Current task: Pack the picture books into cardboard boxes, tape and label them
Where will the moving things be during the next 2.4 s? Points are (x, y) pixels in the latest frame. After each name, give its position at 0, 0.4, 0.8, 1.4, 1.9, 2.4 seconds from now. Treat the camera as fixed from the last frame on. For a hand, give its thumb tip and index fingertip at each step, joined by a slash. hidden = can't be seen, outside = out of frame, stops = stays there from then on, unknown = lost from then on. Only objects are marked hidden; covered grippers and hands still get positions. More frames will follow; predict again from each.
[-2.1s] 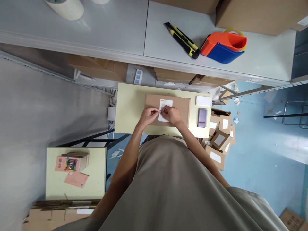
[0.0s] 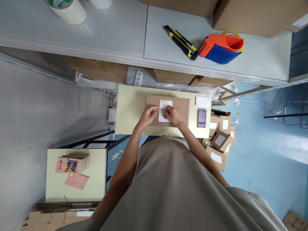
brown cardboard box with white label: (167, 112) (167, 112) (167, 112) (167, 112) (167, 112) (170, 135)
left hand: (158, 111)/(159, 109) (158, 124)/(165, 120) (160, 126)/(163, 118) (157, 129)/(162, 121) (145, 129)/(144, 117) (151, 129)/(151, 129)
right hand: (164, 111)/(163, 112) (168, 126)/(164, 124) (167, 125)/(163, 120) (167, 127)/(162, 122) (181, 128)/(182, 124) (191, 141)/(189, 144)

